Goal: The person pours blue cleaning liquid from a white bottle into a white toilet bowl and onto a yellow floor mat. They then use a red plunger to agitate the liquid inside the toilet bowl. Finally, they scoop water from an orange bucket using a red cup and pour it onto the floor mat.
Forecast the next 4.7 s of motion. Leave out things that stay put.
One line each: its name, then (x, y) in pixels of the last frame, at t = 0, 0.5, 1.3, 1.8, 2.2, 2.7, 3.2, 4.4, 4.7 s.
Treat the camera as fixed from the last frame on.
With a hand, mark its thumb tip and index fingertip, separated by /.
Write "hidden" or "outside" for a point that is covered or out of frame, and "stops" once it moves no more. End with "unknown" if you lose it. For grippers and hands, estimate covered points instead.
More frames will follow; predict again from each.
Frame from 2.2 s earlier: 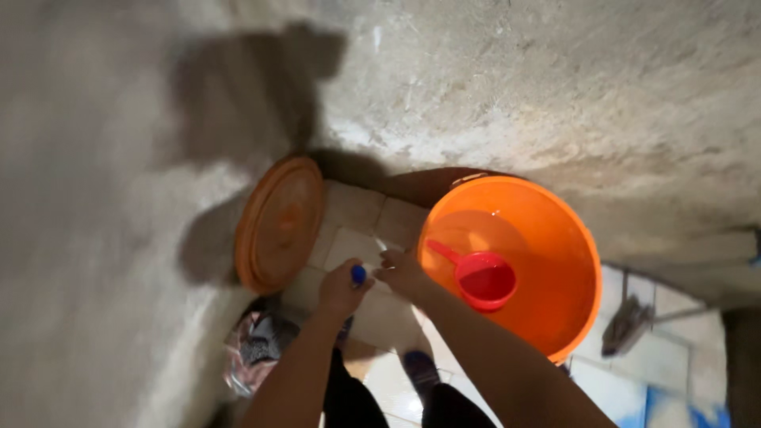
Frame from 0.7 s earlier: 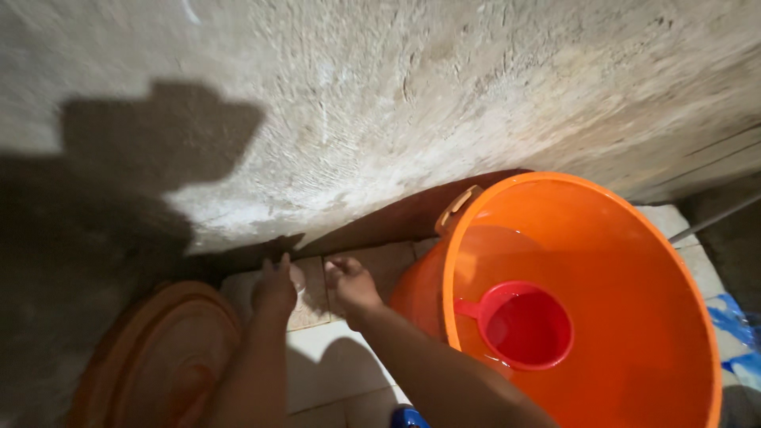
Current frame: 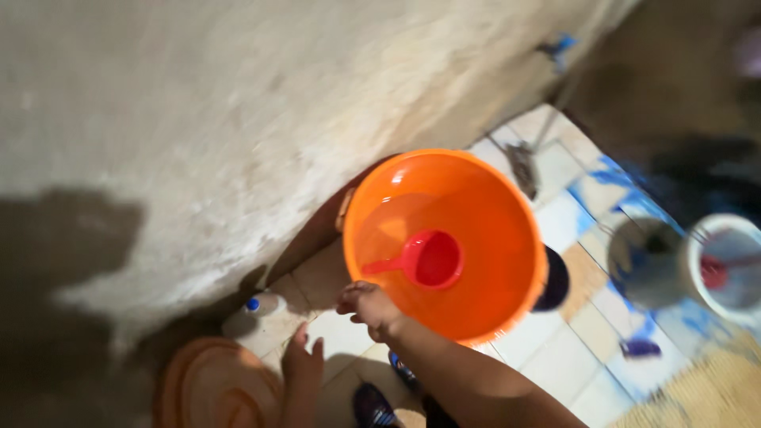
left hand: (319, 339)/(304, 322) (393, 349)/(385, 327) (565, 387)/(563, 366) (605, 404)/(607, 393) outside outside outside (719, 420)/(715, 409) (717, 395)/(712, 383)
right hand: (343, 293)/(340, 293) (459, 317)/(453, 317) (625, 418)/(625, 418) outside outside outside outside outside (737, 413)/(730, 408)

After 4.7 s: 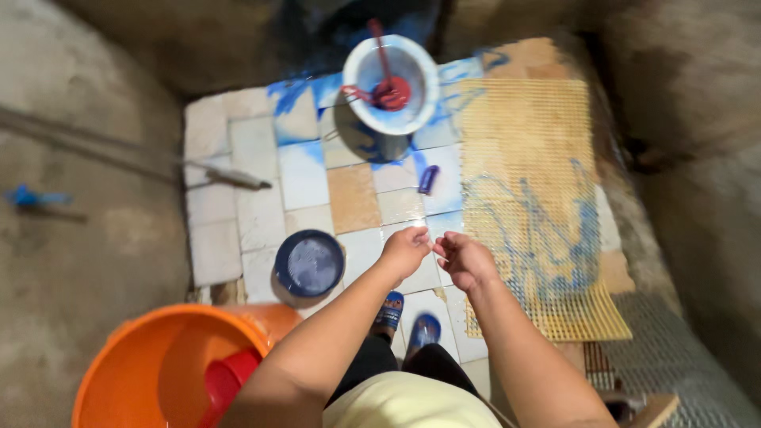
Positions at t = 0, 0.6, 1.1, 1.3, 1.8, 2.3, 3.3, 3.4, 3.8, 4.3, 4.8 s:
red plastic scoop cup with handle: (231, 380) (231, 380) (231, 380) (231, 380) (256, 406) (272, 384) (174, 397) (173, 377) (211, 282) (322, 214) (404, 179)
left hand: (429, 244)/(425, 228) (366, 252)/(365, 253) (332, 262)/(328, 261) (305, 268)/(304, 269) (282, 383)/(285, 392) (270, 389)/(268, 391) (145, 413)/(145, 415) (146, 388)/(145, 392) (213, 279)/(207, 284) (330, 245)/(305, 244) (425, 214)/(414, 210)
right hand: (449, 235)/(445, 235) (395, 223)/(391, 223) (371, 220)/(368, 216) (338, 228)/(332, 232) (261, 325)/(263, 323) (261, 319)/(264, 320) (255, 340)/(254, 329) (254, 360)/(239, 324) (263, 302)/(254, 252) (353, 199)/(347, 179) (425, 154)/(423, 158)

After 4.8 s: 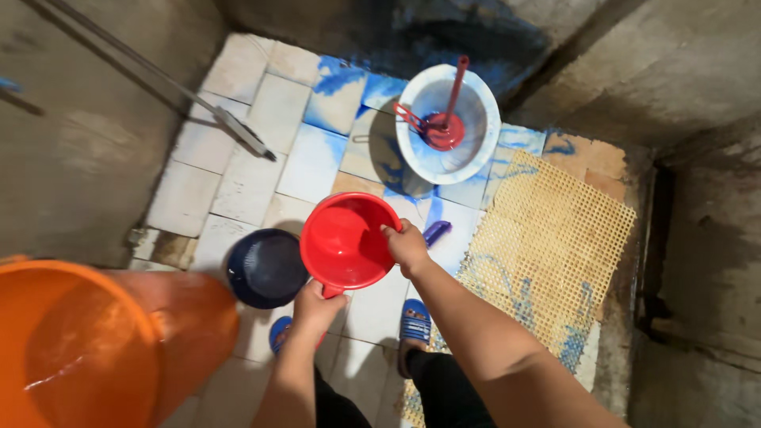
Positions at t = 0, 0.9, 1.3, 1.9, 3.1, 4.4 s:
red plastic scoop cup with handle: (350, 241) (384, 199) (385, 194) (444, 215) (581, 299) (613, 221)
purple scrub brush: (436, 232) (430, 213) (424, 213) (467, 259) (522, 306) hidden
left hand: (347, 296)/(341, 283) (364, 216)/(361, 211) (358, 205)/(360, 204) (415, 233)/(415, 221) (531, 300)/(537, 299) (580, 180)/(578, 172)
right hand: (385, 226)/(385, 227) (412, 206)/(417, 210) (410, 214)/(410, 216) (471, 238)/(450, 244) (559, 309)/(550, 303) (599, 229)/(595, 227)

